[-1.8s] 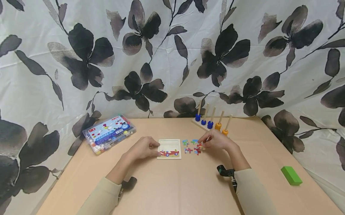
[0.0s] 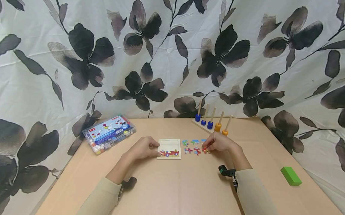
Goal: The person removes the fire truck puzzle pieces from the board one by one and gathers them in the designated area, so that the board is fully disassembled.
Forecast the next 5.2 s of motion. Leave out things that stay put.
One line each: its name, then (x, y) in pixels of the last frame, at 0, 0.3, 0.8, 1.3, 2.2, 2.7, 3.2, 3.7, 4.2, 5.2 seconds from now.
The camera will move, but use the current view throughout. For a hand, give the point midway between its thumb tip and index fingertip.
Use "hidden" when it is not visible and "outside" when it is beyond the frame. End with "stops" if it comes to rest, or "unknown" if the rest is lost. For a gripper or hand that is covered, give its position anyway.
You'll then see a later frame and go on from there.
right hand: (205, 149) (205, 149) (204, 149) (205, 149) (199, 141) (193, 139) (186, 141) (177, 143) (172, 145) (162, 153)

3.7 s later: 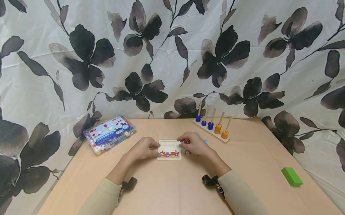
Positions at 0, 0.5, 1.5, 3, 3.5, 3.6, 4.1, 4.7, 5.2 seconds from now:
right hand: (177, 144) (172, 146) (163, 153) (162, 155) (162, 153) (162, 154) (163, 151) (164, 150) (166, 149)

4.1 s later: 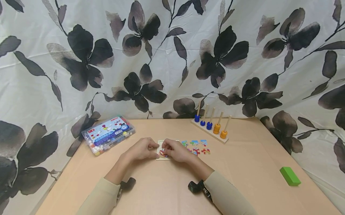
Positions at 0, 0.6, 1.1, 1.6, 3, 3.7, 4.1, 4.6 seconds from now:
red and white truck front puzzle piece: (162, 153) (162, 152) (165, 152) (173, 149) (186, 150) (187, 155) (187, 158) (188, 160)
right hand: (162, 151) (162, 150) (165, 149) (173, 145) (186, 148) (187, 154) (187, 157) (187, 158)

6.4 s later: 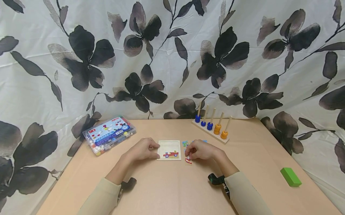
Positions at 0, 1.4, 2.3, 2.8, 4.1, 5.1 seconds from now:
right hand: (187, 159) (178, 147) (171, 148) (168, 152) (166, 156) (166, 155)

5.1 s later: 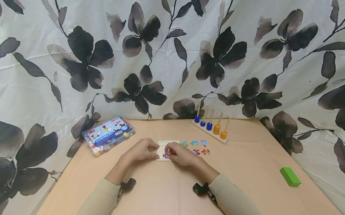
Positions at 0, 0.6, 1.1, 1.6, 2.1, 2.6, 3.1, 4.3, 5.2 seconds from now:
red puzzle piece with blue wheel: (167, 155) (166, 155) (168, 154) (173, 152) (177, 151) (183, 152) (189, 154) (196, 158) (197, 161)
right hand: (166, 156) (166, 154) (168, 152) (173, 152) (178, 150) (186, 151) (191, 153) (199, 158) (199, 160)

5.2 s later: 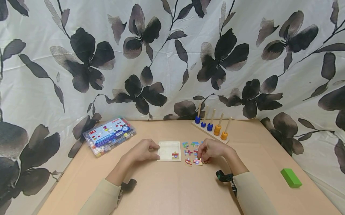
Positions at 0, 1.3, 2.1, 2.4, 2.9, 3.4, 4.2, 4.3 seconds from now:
right hand: (200, 161) (200, 161) (193, 151) (190, 148) (183, 147) (178, 151) (174, 154) (174, 155)

